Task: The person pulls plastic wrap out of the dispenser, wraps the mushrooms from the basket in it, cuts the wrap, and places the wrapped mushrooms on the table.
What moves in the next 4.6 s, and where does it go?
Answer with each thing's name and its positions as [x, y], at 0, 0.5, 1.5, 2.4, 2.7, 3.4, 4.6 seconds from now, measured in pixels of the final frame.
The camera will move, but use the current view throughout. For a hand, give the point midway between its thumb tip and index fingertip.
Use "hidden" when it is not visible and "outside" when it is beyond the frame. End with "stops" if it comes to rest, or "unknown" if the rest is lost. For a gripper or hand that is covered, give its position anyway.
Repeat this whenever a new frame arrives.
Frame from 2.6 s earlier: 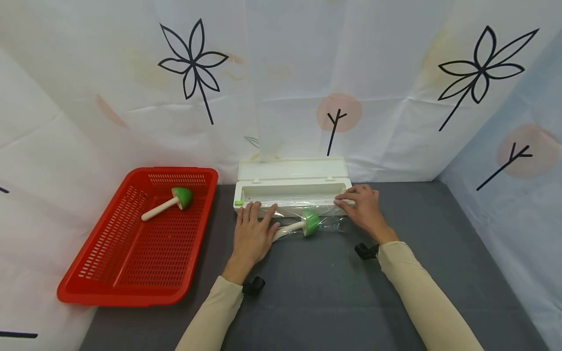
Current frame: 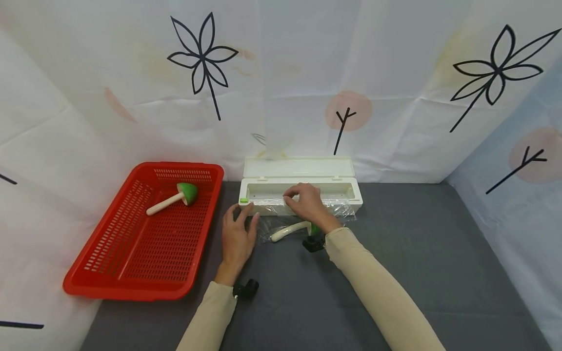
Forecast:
left hand: [253, 210] [243, 200] stops
right hand: [283, 198] [283, 200] [271, 197] [249, 197] [245, 198] [247, 201] [249, 201]

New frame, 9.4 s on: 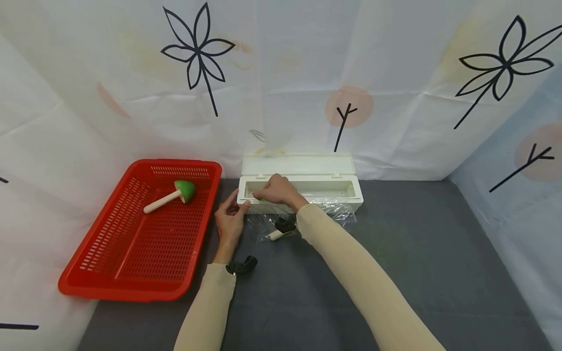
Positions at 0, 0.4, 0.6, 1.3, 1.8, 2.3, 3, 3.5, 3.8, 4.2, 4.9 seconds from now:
small green cutter slider: [262, 201] hidden hidden hidden hidden hidden hidden [322, 198] stops
right hand: [262, 197] [265, 200] [271, 201] [281, 196] [290, 198] [315, 199] [320, 201] [320, 200] [322, 199] [325, 200] [327, 199]

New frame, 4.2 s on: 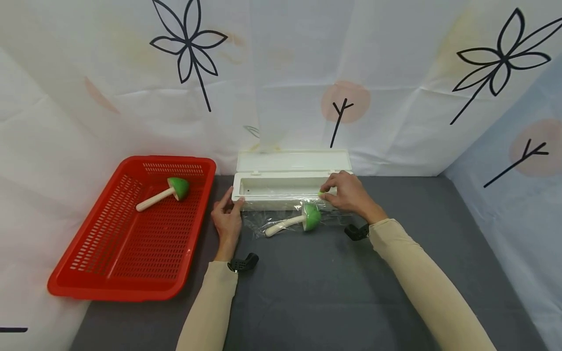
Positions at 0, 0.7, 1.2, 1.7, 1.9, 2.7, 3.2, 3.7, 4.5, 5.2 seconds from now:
small green cutter slider: [321, 195] [321, 195] [326, 196] [326, 196] [326, 196] [336, 194] [346, 194] [350, 194] stops
left hand: [234, 193] [234, 194] [234, 194] [234, 194] [234, 194] [234, 194] [234, 194] [235, 194] [234, 200] [244, 211]
right hand: [321, 196] [323, 195] [331, 192] [339, 184] [338, 185] [343, 188] [351, 186] [353, 186] [347, 205] [344, 221]

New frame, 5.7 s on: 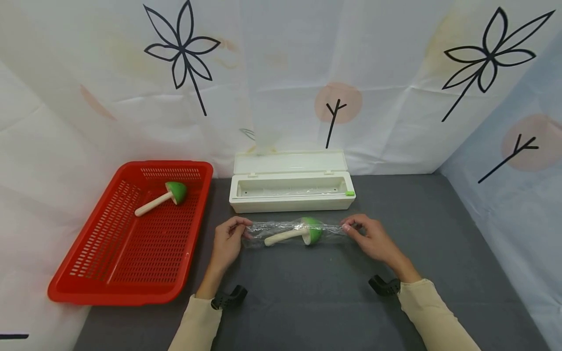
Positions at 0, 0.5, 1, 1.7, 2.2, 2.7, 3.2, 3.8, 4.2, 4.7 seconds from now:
left hand: [246, 224] [252, 231] [257, 236] [262, 231] [272, 234] [281, 237] [285, 235] stops
right hand: [344, 230] [342, 233] [337, 231] [334, 229] [331, 229] [326, 230] [324, 229] [326, 225] stops

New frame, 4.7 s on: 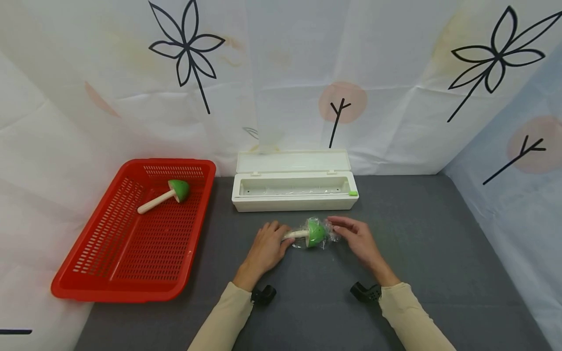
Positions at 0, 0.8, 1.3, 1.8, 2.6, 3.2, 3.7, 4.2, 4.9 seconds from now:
right hand: [331, 224] [315, 218] [316, 216] [325, 217] [318, 230] stops

